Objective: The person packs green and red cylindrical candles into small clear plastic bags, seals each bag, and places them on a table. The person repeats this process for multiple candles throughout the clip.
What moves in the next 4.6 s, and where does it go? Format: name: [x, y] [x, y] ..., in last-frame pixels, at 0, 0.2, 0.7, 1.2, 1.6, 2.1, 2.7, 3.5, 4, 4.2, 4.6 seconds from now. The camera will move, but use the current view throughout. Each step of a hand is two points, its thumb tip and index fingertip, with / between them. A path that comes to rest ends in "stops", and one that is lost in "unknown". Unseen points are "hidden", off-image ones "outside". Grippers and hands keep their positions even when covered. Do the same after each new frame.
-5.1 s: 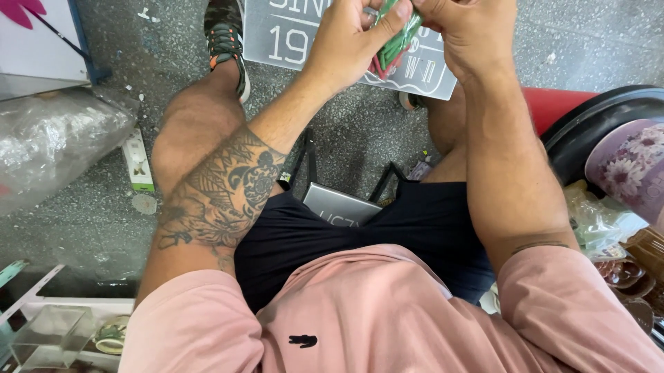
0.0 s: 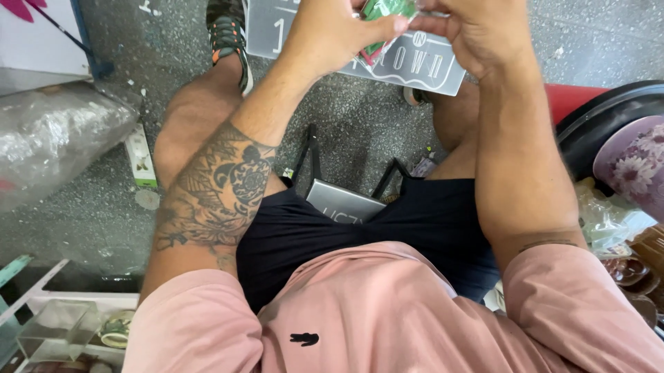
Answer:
clear bag of green and red candles: [384, 23] [383, 10] outside outside outside outside hidden hidden outside stops
left hand: [403, 25]/[385, 16] [391, 30]/[383, 27] outside outside outside outside [395, 50]/outside [384, 21]/outside [409, 7]/outside [407, 0]/outside outside

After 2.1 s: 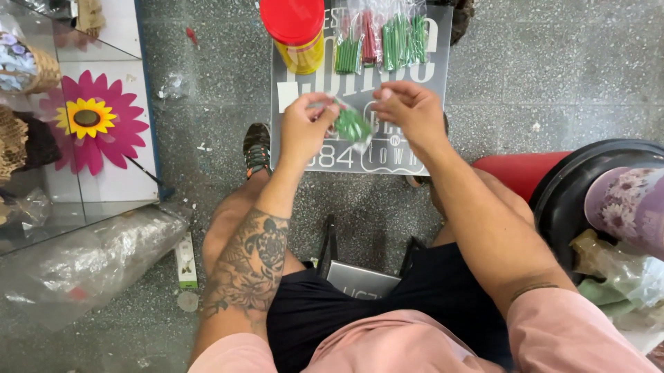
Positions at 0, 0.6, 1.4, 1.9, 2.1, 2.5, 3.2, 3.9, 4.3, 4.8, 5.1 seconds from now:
clear bag of green and red candles: [351, 124] hidden hidden [311, 117] stops
roll of white labels: hidden [400, 118] [404, 112] [368, 117] [368, 114] [365, 116] [367, 115] [364, 114] [376, 112] [410, 104] [411, 109]
left hand: [336, 108]/[326, 95] [380, 151]/[337, 106] [365, 136]/[347, 91] [375, 127]/[369, 101] [374, 123]/[370, 102] [374, 122]/[367, 110] [376, 124]/[364, 110] [374, 123]/[365, 104] [377, 118]/[364, 85] [451, 153]/[460, 125] [471, 112]/[489, 100]
right hand: [381, 92]/[381, 85] [391, 91]/[393, 85] [405, 125]/[410, 120] [371, 134]/[373, 125] [373, 125]/[379, 115] [369, 122]/[373, 113] [376, 122]/[375, 111] [379, 120]/[384, 119] [376, 127]/[387, 82] [415, 115]/[413, 81] [412, 107]/[431, 66]

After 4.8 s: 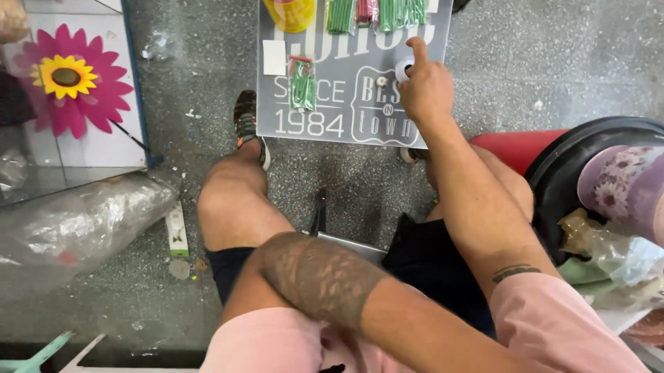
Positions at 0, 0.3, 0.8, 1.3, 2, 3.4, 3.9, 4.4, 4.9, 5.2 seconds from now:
clear bag of green candles: [389, 15] [389, 15] [389, 10] [378, 32] [372, 79] [340, 68] [339, 59] [355, 84] [353, 90] [354, 90]
left hand: [440, 121]/[450, 89] [465, 77]/[485, 63] [392, 18]/[375, 48] [380, 58]/[377, 60] [375, 104]/[371, 72] [318, 53]/[345, 44] [335, 64]/[307, 31] [358, 75]/[358, 50] [359, 78]/[363, 60] [359, 78]/[364, 63]
right hand: [410, 83]/[409, 45] [406, 74]/[427, 27] [426, 51]/[458, 14] [411, 49]/[440, 20] [366, 86]/[401, 25] [355, 106]/[375, 42] [358, 96]/[376, 43] [367, 80]/[389, 35] [376, 61]/[390, 44] [389, 55]/[392, 56]

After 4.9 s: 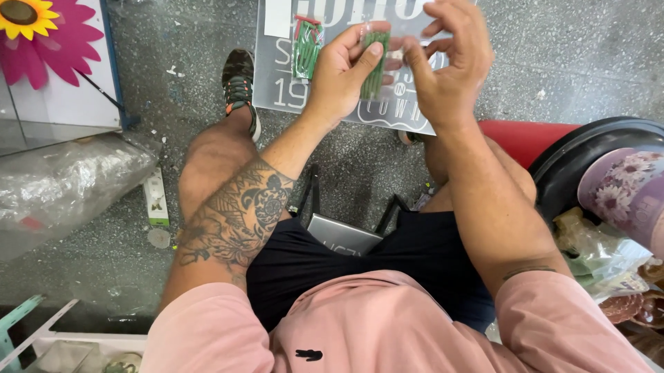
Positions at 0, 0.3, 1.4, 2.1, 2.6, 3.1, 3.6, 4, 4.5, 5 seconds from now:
clear bag of green candles: [373, 62] [374, 62] [376, 86] [376, 93] [377, 93] [378, 90] [379, 92] [383, 84] [356, 55] [342, 57]
left hand: [382, 48]/[388, 27] [382, 49]/[389, 31] [386, 81]/[395, 65] [387, 84]/[396, 73] [387, 85]/[395, 70] [387, 84]/[393, 64] [386, 82]/[392, 74] [392, 91]/[391, 79] [348, 75]/[350, 72] [352, 86]/[346, 78]
right hand: [408, 30]/[428, 10] [425, 25]/[428, 27] [399, 65]/[395, 48] [393, 73]/[392, 49] [388, 73]/[402, 48] [390, 67]/[400, 40] [393, 65]/[401, 41] [388, 60]/[399, 43] [428, 31]/[436, 24] [402, 55]/[417, 35]

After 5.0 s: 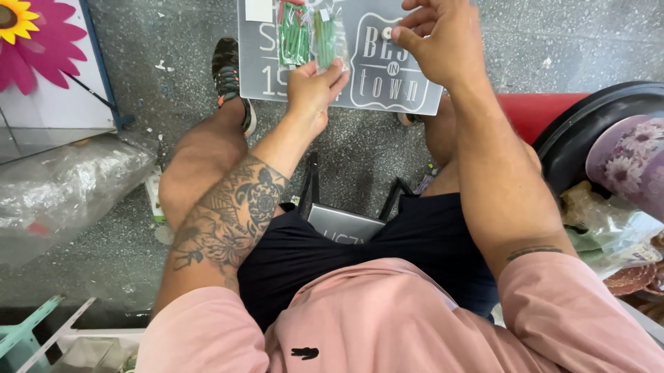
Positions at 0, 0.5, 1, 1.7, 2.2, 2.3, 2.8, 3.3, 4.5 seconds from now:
clear bag of green candles: [328, 37] [324, 20] stops
clear bag of green candles: hidden hidden outside outside outside [396, 9] [389, 39] [374, 23] [333, 12]
left hand: [340, 68]/[334, 60] [364, 97]/[353, 61] [360, 105]/[348, 67] [365, 91]/[353, 49] [380, 45]/outside [386, 54]/[375, 1] [373, 61]/[377, 48] [345, 5]/[389, 27] outside
right hand: [391, 31]/[405, 8] [416, 12]/outside outside outside outside [413, 9]/[424, 3] outside [368, 56]/[363, 48] [350, 82]/[362, 73]

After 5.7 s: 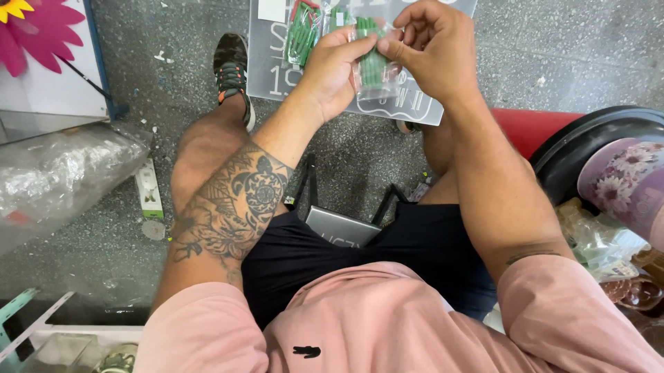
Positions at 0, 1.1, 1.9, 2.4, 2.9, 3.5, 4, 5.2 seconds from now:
roll of white labels: hidden [419, 42] [403, 43] [404, 47] [406, 41] [405, 42] [426, 29] hidden
clear bag of green candles: [371, 56] [350, 29] [360, 33] [366, 25] [362, 28] [360, 30] [360, 28] [377, 42]
left hand: [376, 37]/[382, 27] [357, 26]/[359, 36] [362, 11]/[380, 8] [376, 19]/[387, 8] [371, 15]/[380, 4] [371, 15]/[379, 3] [371, 19]/[376, 9] [390, 53]/[396, 44]
right hand: [376, 42]/[396, 30] [419, 54]/[425, 40] [411, 45]/[423, 36] [413, 44]/[426, 35] [419, 40]/[417, 18] [414, 45]/[425, 46] [427, 35]/[424, 22] [396, 35]/[398, 30]

